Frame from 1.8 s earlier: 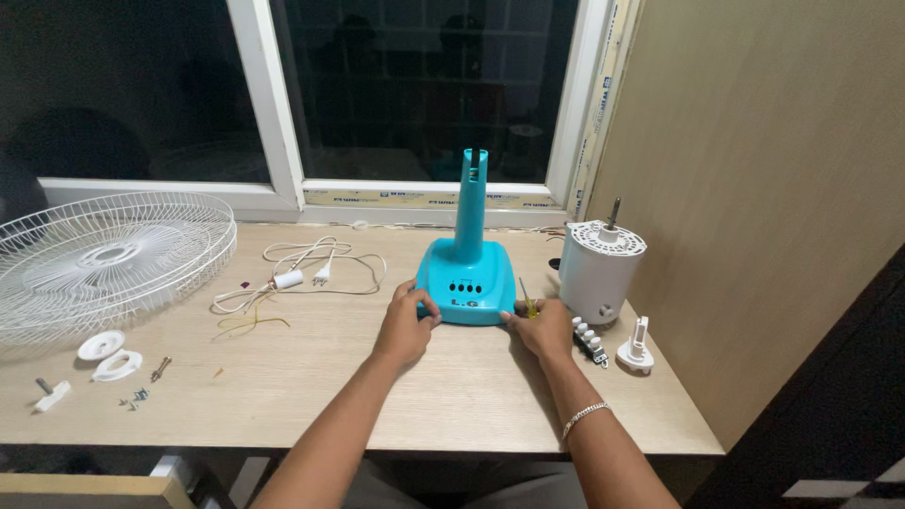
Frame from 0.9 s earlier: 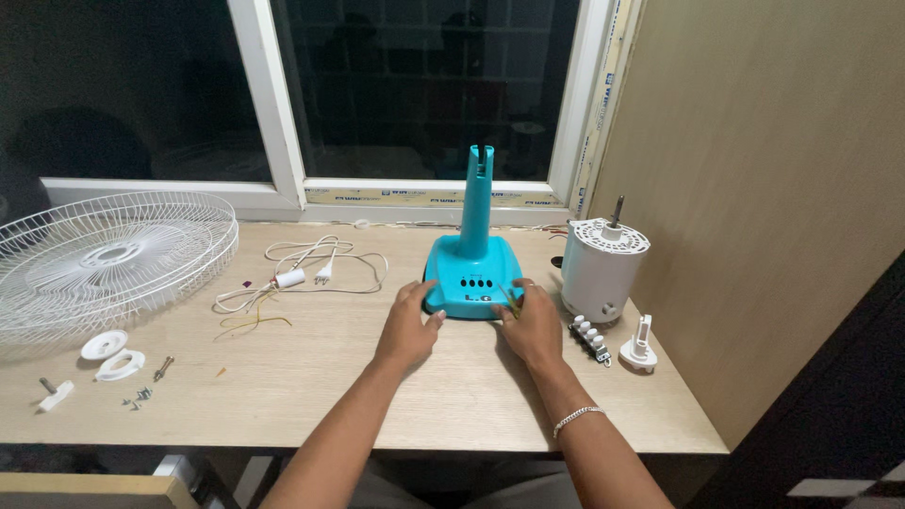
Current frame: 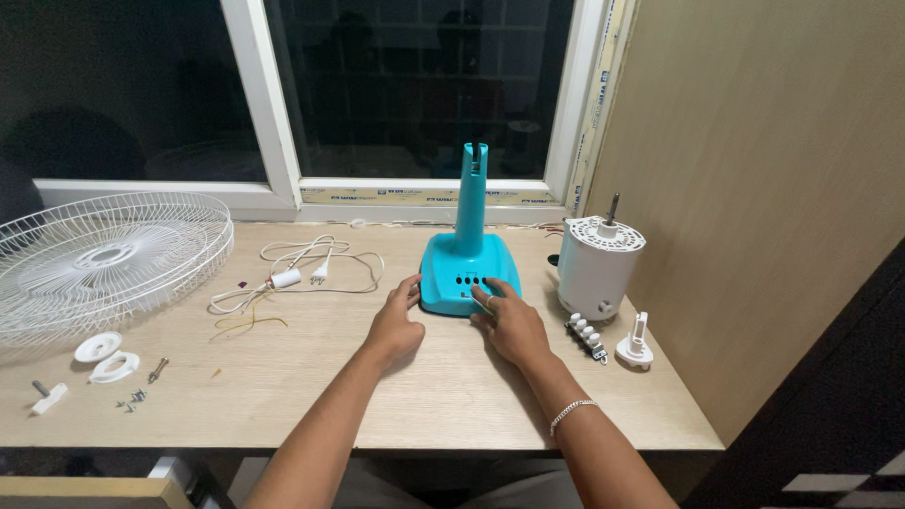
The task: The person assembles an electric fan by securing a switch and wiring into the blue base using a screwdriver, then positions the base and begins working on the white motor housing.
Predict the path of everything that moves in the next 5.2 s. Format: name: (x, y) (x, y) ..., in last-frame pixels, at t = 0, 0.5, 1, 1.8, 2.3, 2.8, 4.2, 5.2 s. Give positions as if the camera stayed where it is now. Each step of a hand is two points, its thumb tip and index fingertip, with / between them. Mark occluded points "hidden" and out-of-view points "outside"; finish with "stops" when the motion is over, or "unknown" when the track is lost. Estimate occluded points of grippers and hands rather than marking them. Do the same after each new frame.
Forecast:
blue fan base: (470, 262) (477, 259) (481, 255) (519, 241) stops
yellow screwdriver: (484, 305) (468, 307) (450, 313) (479, 299) (448, 317) (453, 313) (611, 270) hidden
white motor housing: (598, 267) (598, 267) (598, 267) (598, 267) (598, 267) (598, 267) (598, 267) (512, 248)
white power cord with plug and wires: (297, 274) (297, 274) (297, 274) (297, 274) (297, 274) (297, 274) (353, 256) (353, 250)
left hand: (413, 330)/(420, 275) (417, 336)/(433, 283) (415, 328)/(424, 287) (414, 326)/(424, 289) (429, 330)/(444, 311) (298, 305)/(267, 273) (346, 285)/(341, 277) (396, 303)/(385, 283)
right hand: (474, 320)/(471, 289) (459, 324)/(460, 284) (461, 327)/(443, 297) (473, 309)/(485, 277) (449, 329)/(450, 322) (446, 326)/(453, 324) (564, 245)/(659, 246) (483, 276)/(543, 232)

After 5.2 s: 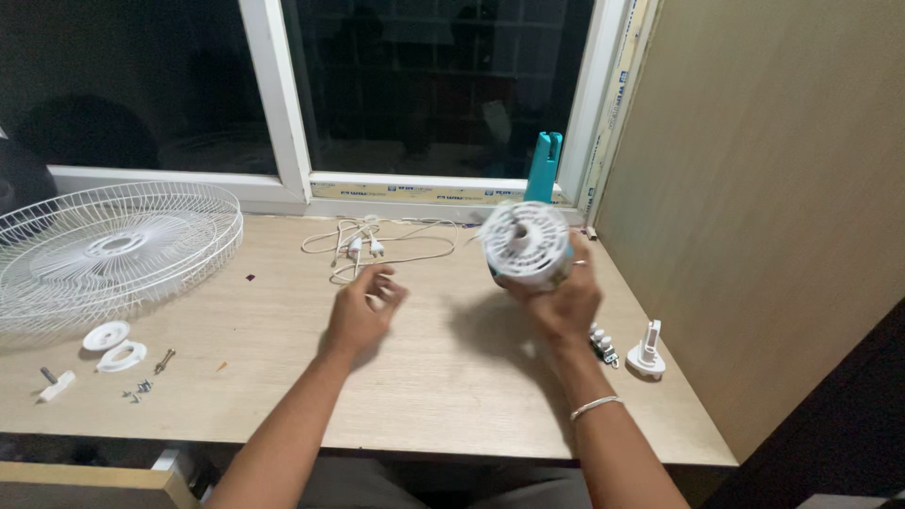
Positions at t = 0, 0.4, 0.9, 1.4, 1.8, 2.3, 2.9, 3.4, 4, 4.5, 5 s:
yellow screwdriver: hidden hidden hidden (468, 317) (469, 318) (477, 311) (474, 318) (476, 308) (462, 305) (468, 307) (466, 348)
white motor housing: (529, 247) (428, 291) (419, 293) (410, 285) (410, 288) (413, 289) (407, 284) (410, 279) (405, 282) (404, 284) (395, 297)
left hand: (405, 301)/(395, 280) (441, 342)/(430, 279) (390, 281)/(409, 264) (417, 324)/(386, 252) (419, 335)/(390, 246) (377, 334)/(386, 251) (399, 298)/(379, 280) (399, 293)/(380, 286) (404, 293)/(386, 314) (408, 298)/(390, 303) (400, 317)/(384, 332)
right hand: (497, 277)/(562, 232) (430, 335)/(457, 257) (435, 333)/(450, 258) (447, 318)/(452, 276) (447, 312)/(456, 273) (459, 305)/(465, 271) (448, 321)/(453, 279) (455, 305)/(457, 290) (456, 310)/(444, 287) (457, 309)/(459, 286) (463, 345)/(461, 340)

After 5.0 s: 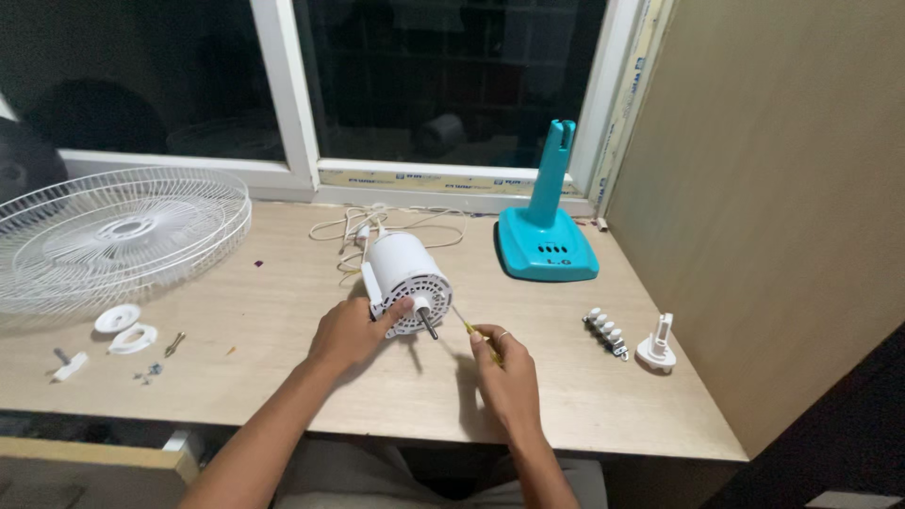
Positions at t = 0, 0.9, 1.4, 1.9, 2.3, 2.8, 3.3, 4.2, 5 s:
left hand: (412, 302)/(396, 318) (416, 325)/(392, 360) (416, 325)/(395, 347) (414, 325)/(396, 350) stops
right hand: (474, 332)/(473, 327) (470, 339)/(460, 345) (470, 337)/(456, 357) (466, 340)/(460, 342) (460, 348)/(465, 331) (469, 344)/(472, 335) (473, 338)/(473, 334) (469, 335)/(470, 335) (463, 347)/(468, 338)

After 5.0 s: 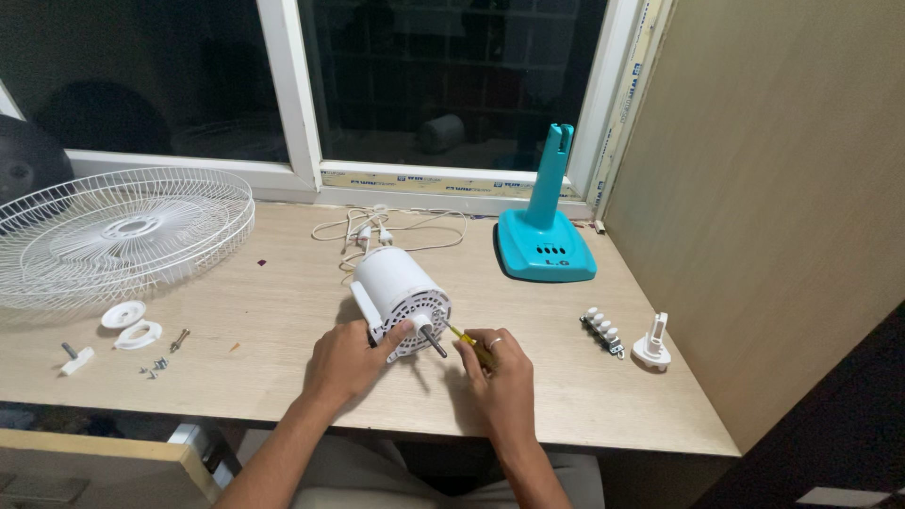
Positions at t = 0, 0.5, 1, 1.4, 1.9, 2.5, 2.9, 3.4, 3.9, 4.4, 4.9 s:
yellow screwdriver: (471, 344) (473, 346) (471, 340) (485, 332) (496, 333) (491, 337) (491, 331) (489, 333) (479, 329) stops
right hand: (459, 347)/(464, 339) (455, 342)/(467, 331) (459, 345)/(460, 329) (490, 326)/(483, 338) (491, 323)/(491, 339) (477, 328)/(478, 333) (485, 319)/(481, 332) (478, 321)/(476, 333) (476, 313)/(483, 327) stops

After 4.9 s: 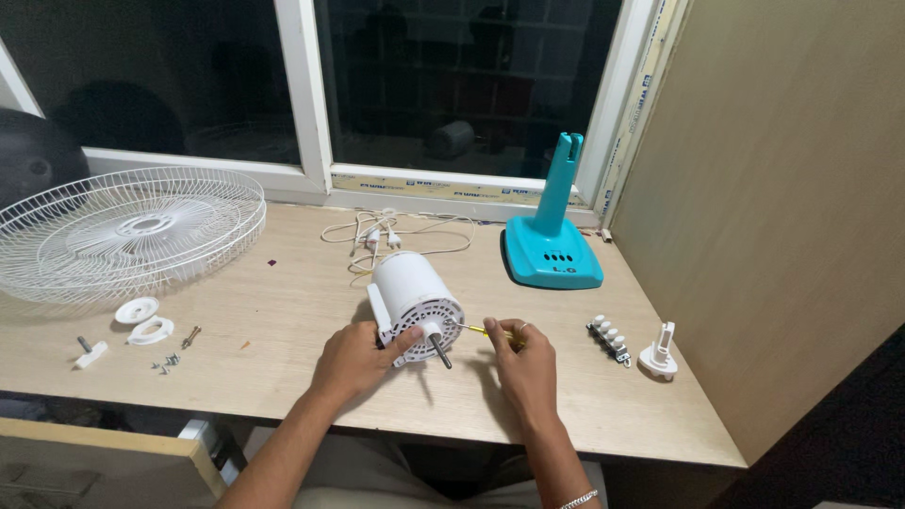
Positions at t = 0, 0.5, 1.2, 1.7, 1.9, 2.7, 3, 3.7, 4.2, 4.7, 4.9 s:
yellow screwdriver: (489, 332) (490, 332) (486, 338) (494, 333) (492, 335) (443, 358) (444, 359) (442, 357) (456, 358) (484, 348) (487, 355)
left hand: (422, 332)/(402, 350) (418, 331)/(404, 345) (419, 337)/(393, 355) (420, 331)/(401, 357) (423, 334)/(402, 358) (427, 346)/(399, 370) (426, 344)/(401, 371) (428, 345)/(402, 368) (425, 336)/(399, 365) (414, 326)/(388, 359) (417, 325)/(392, 347)
right hand: (487, 321)/(494, 328) (477, 326)/(485, 326) (479, 327)/(486, 348) (471, 334)/(491, 365) (476, 325)/(478, 344) (455, 357)/(466, 318) (458, 347)/(469, 318) (461, 337)/(467, 324) (461, 341)/(472, 326) (487, 349)/(494, 340) (495, 357)/(489, 332)

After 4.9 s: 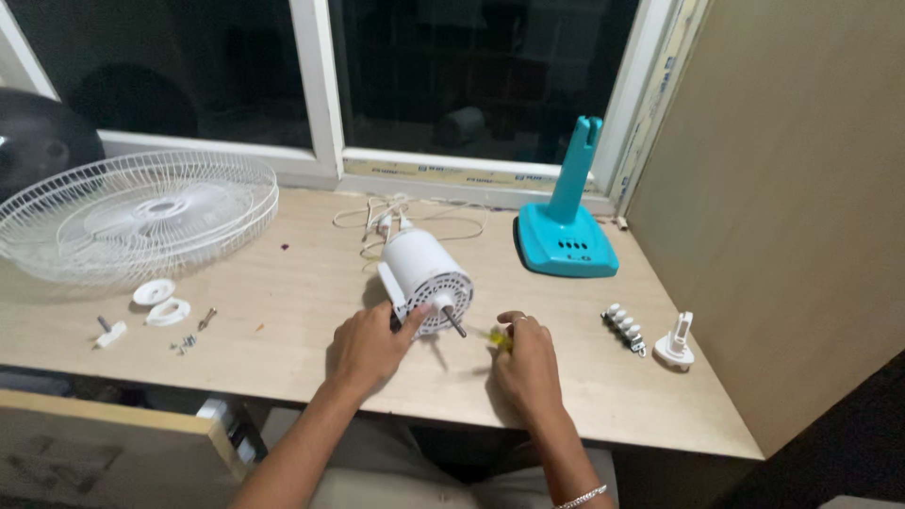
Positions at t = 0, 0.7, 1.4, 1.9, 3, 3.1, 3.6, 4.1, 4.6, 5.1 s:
yellow screwdriver: (499, 339) (546, 343) (540, 322) (522, 318) (500, 323) (501, 326) (499, 322) stops
left hand: (429, 308)/(404, 329) (428, 310)/(402, 333) (426, 309)/(400, 339) (416, 304)/(395, 331) (437, 325)/(404, 336) (439, 325)/(404, 327) (436, 322)/(403, 335) (429, 316)/(402, 336) stops
right hand: (507, 342)/(502, 317) (520, 326)/(521, 342) (515, 320)/(510, 334) (509, 316)/(513, 335) (479, 320)/(471, 334) stops

